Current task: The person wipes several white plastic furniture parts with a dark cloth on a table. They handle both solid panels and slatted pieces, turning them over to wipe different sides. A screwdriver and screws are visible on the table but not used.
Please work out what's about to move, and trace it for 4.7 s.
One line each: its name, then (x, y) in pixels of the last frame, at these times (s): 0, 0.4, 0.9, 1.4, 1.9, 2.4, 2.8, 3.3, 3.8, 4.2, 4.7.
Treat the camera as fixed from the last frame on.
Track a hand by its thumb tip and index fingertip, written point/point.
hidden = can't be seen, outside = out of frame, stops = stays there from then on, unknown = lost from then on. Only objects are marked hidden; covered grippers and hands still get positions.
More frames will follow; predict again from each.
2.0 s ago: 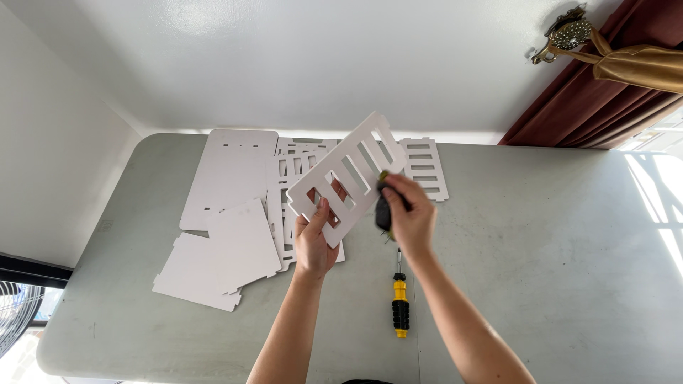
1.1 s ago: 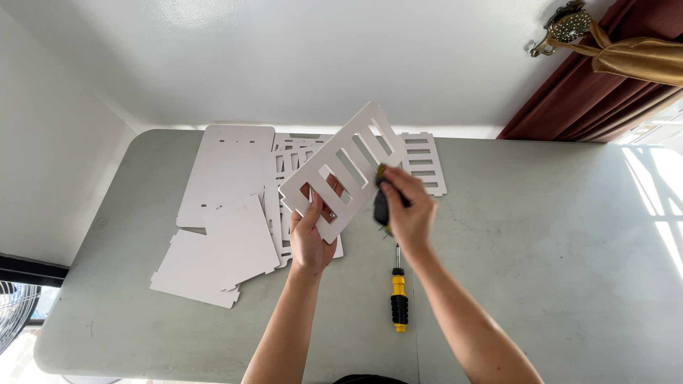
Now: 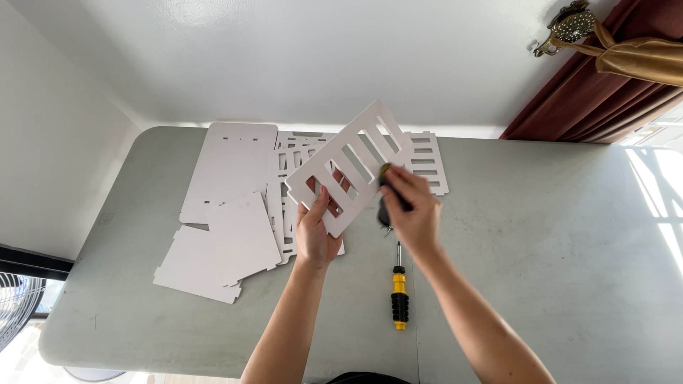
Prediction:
white slatted plastic panel: (349, 170) (354, 169) (377, 179) (360, 178) (354, 178) (355, 172) (359, 177) (347, 169) (332, 174) (339, 180) (349, 195)
dark gray and olive cloth: (386, 198) (339, 244) (347, 238) (336, 230) (360, 227) (351, 230) (351, 205) (340, 210) (369, 210) (358, 222) (356, 199)
left hand: (320, 190)/(320, 165) (294, 182)/(324, 160) (313, 188)/(333, 160) (302, 186)/(314, 156) (309, 190)/(308, 163) (313, 185)/(309, 155) (329, 187)/(325, 156) (315, 185)/(304, 153) (286, 191)/(282, 161) (299, 199)/(293, 170) (322, 207)/(315, 176)
right hand: (383, 190)/(385, 174) (341, 237)/(331, 221) (339, 205)/(329, 193) (332, 214)/(319, 203) (361, 220)/(349, 210) (354, 221)/(340, 210) (352, 176)/(338, 165) (343, 210)/(331, 196) (364, 206)/(357, 194) (355, 212)/(346, 201) (356, 184)/(350, 167)

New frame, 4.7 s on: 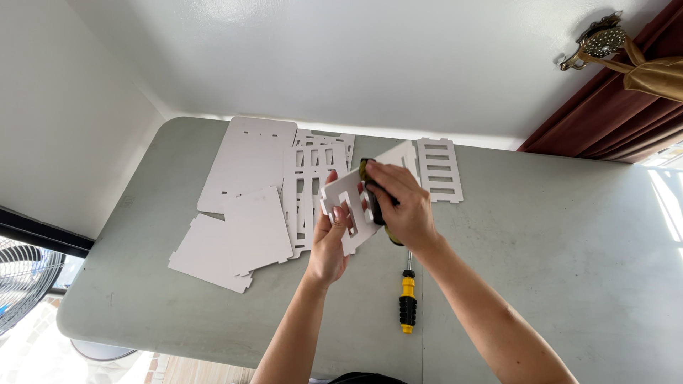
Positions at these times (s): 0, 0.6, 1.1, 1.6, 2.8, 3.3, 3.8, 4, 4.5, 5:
white slatted plastic panel: (366, 196) (353, 177) (367, 198) (355, 190) (346, 187) (361, 202) (355, 193) (360, 196) (336, 179) (351, 194)
dark gray and olive cloth: (374, 201) (392, 221) (389, 194) (386, 213) (397, 223) (403, 192) (399, 205) (401, 190) (401, 203) (410, 178)
left hand: (339, 205)/(334, 175) (313, 193)/(305, 160) (331, 209)/(328, 178) (321, 203)/(317, 171) (295, 204)/(294, 173) (318, 210)/(320, 179) (314, 201)/(314, 169) (319, 203)/(319, 172) (287, 193)/(286, 160) (301, 201)/(304, 170)
right hand: (374, 185)/(370, 168) (388, 205)/(381, 195) (391, 173)/(382, 162) (385, 190)/(376, 180) (396, 202)/(390, 192) (403, 170)/(395, 158) (398, 183)/(390, 172) (399, 165)/(391, 156) (398, 181)/(392, 172) (406, 152)/(400, 141)

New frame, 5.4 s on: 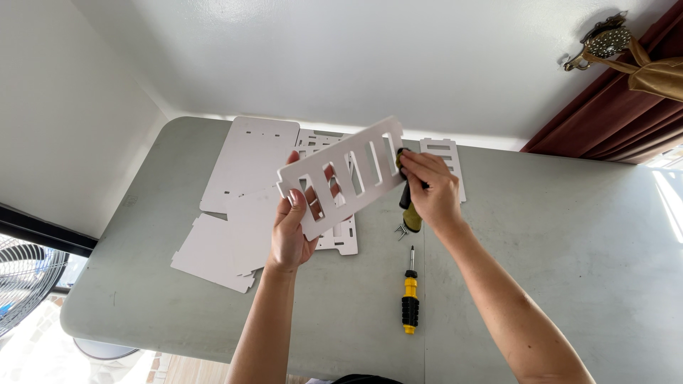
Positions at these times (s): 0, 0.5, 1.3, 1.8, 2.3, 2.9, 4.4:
white slatted plastic panel: (343, 178) (349, 193) (371, 217) (369, 212) (373, 189) (359, 157) (343, 153)
dark gray and olive cloth: (408, 195) (420, 168) (421, 199) (434, 204) (408, 217) (358, 242) (372, 228)
left hand: (295, 188)/(295, 156) (291, 202)/(295, 171) (329, 227)/(329, 195) (323, 227)/(323, 196) (347, 211)/(329, 183) (342, 181)/(321, 158) (326, 207)/(353, 183)
right hand: (407, 167)/(400, 157) (421, 142)/(424, 122) (428, 148)/(416, 159) (453, 163)/(437, 167) (437, 183)/(416, 180) (377, 207)/(361, 200) (382, 193)/(371, 190)

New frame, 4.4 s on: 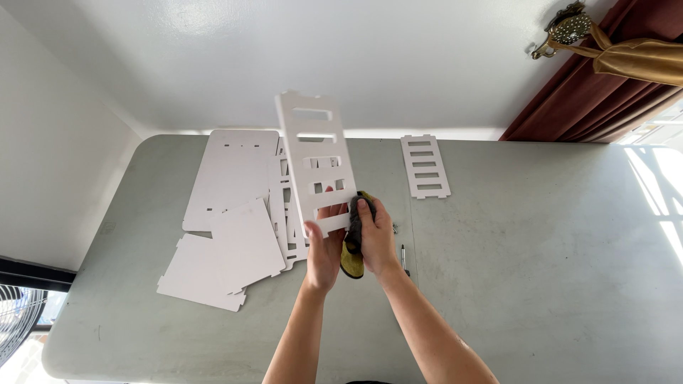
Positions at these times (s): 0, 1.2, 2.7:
white slatted plastic panel: (317, 163) (286, 201) (345, 240)
dark gray and olive cloth: (355, 235) (373, 217) (418, 211)
left hand: (304, 222)/(331, 192) (317, 208)/(322, 189) (294, 198)/(323, 190)
right hand: (362, 199)/(351, 196) (389, 193)/(384, 175) (403, 181)/(400, 192)

